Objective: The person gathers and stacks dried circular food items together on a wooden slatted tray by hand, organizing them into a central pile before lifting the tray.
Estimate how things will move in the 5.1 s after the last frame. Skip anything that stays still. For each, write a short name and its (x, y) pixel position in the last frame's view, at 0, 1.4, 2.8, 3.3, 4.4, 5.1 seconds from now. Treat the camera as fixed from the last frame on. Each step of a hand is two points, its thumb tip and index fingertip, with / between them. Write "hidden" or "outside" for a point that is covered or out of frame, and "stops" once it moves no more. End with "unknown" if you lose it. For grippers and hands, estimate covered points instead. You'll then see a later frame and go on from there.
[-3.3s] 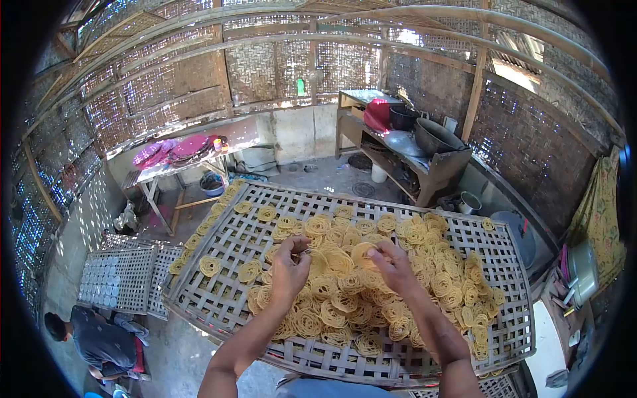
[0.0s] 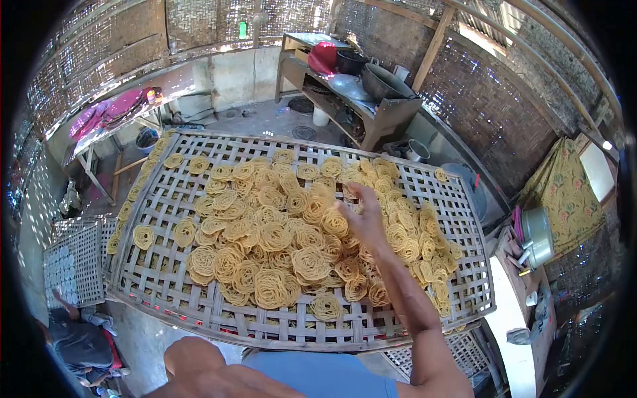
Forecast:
pile of yellow dried spiral crackers: (309, 231) (318, 231) (312, 229) (321, 232) (344, 246) (337, 232)
right hand: (343, 204)/(360, 185) (371, 200)/(381, 182) (375, 174)/(397, 160) (355, 196)/(362, 187) (428, 222)/(422, 213) (385, 260)/(405, 247)

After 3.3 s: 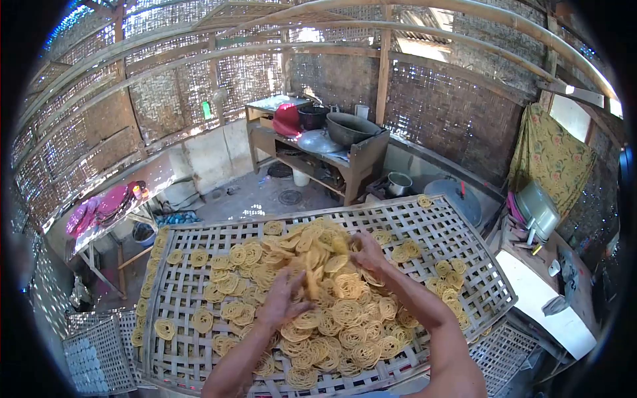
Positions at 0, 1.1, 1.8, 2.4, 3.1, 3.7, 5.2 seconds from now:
pile of yellow dried spiral crackers: (323, 294) (345, 302) (336, 292) (333, 290) (339, 282) (334, 285) (303, 302)
left hand: (314, 304)/(305, 273) (356, 308)/(356, 283) (371, 319)/(368, 283) (354, 369)/(330, 322) (348, 341)/(316, 301) (344, 328)/(305, 295) (287, 325)/(279, 291)
right hand: (346, 253)/(351, 242) (417, 257)/(410, 249) (387, 302)/(404, 283) (411, 261)/(421, 248) (415, 204)/(422, 193) (380, 247)/(375, 231) (330, 350)/(325, 300)

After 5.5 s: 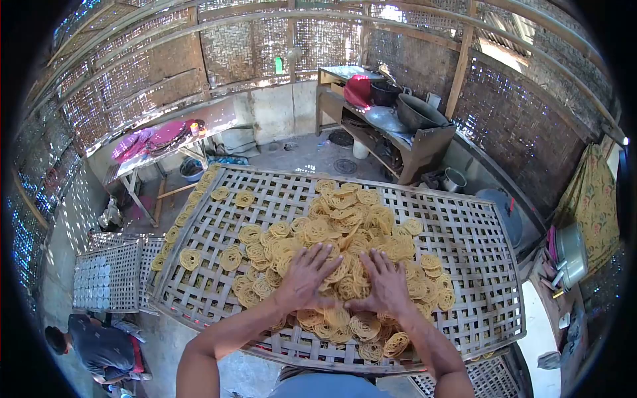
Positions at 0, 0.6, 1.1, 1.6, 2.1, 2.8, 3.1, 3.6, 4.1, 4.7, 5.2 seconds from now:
pile of yellow dried spiral crackers: (340, 267) (338, 270) (359, 272) (363, 271) (370, 273) (341, 272) (351, 271) (373, 272) (364, 277) (375, 284) (369, 278)
left hand: (333, 299)/(339, 256) (341, 285)/(337, 241) (355, 272)/(346, 244) (377, 348)/(360, 303) (372, 313)/(355, 289) (356, 317)/(306, 286) (364, 304)/(324, 274) (361, 296)/(316, 273) (369, 307)/(334, 279) (377, 295)/(341, 261) (389, 302)/(378, 266)
right hand: (347, 306)/(365, 254) (383, 299)/(387, 250) (411, 258)/(409, 231) (392, 345)/(380, 308) (410, 280)/(411, 258) (343, 216)/(348, 189) (353, 225)/(350, 207) (398, 217)/(394, 192) (377, 255)/(369, 237) (398, 240)/(390, 216) (408, 296)/(399, 249)

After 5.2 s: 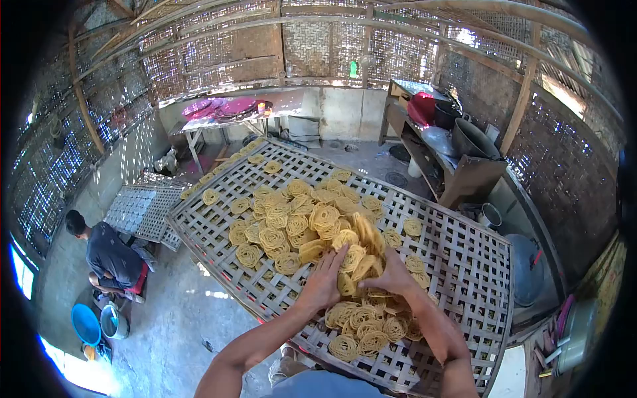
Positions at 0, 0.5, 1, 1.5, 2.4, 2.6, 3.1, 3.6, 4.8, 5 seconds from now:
pile of yellow dried spiral crackers: (333, 254) (352, 262) (354, 257) (367, 271) (370, 268) (367, 271) (370, 266) (369, 265) (342, 264) (341, 262)
left hand: (346, 287)/(344, 245) (337, 247)/(334, 208) (367, 258)/(368, 234) (380, 264)/(385, 231) (357, 240)/(361, 229) (356, 243)/(364, 231) (357, 250)/(373, 234) (367, 243)/(368, 240) (333, 270)/(328, 238) (334, 257)/(318, 223)
right hand: (361, 285)/(375, 241) (397, 289)/(412, 242) (384, 295)/(388, 262) (427, 267)/(434, 245) (429, 263)/(439, 238) (440, 265)/(440, 251) (399, 265)/(410, 241) (380, 262)/(384, 244) (369, 255)/(383, 238) (368, 233)/(376, 222)

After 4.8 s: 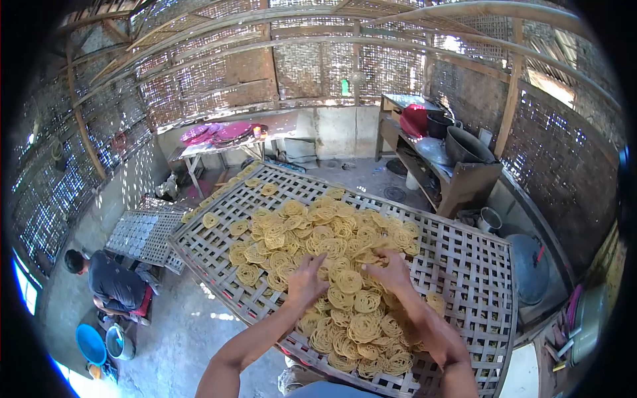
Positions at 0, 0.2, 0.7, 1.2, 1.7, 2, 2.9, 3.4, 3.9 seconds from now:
pile of yellow dried spiral crackers: (338, 279) (336, 276) (331, 278) (346, 282) (342, 283) (350, 286) (347, 283) (350, 286) (345, 283)
left hand: (330, 285)/(323, 255) (329, 272)/(312, 240) (314, 305)/(284, 271) (362, 308)/(328, 260) (358, 290)/(328, 250) (370, 276)/(332, 232) (361, 298)/(361, 272) (339, 261)/(335, 253) (335, 262)/(333, 256)
right hand: (364, 269)/(378, 251) (360, 246)/(369, 236) (350, 219)/(364, 208) (368, 241)/(379, 238) (358, 261)/(364, 243) (366, 253)/(369, 228) (407, 269)/(411, 255) (385, 284)/(394, 262) (353, 272)/(351, 263)

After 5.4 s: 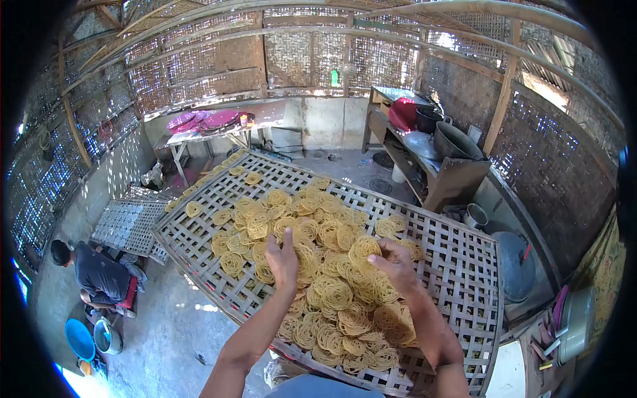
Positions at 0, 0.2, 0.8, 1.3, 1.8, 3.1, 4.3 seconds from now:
pile of yellow dried spiral crackers: (328, 274) (329, 275) (317, 265) (309, 268) (321, 275) (340, 277) (328, 271)
left hand: (290, 230)/(288, 236) (321, 243)/(318, 250) (286, 246)/(254, 230) (303, 251)/(277, 224) (299, 236)/(299, 219) (329, 260)/(329, 248) (326, 269)/(308, 233)
right hand: (367, 260)/(363, 248) (360, 257)/(372, 237) (318, 214)/(340, 200) (293, 231)/(304, 218) (338, 241)/(337, 222) (374, 250)/(378, 238) (369, 262)/(382, 242)

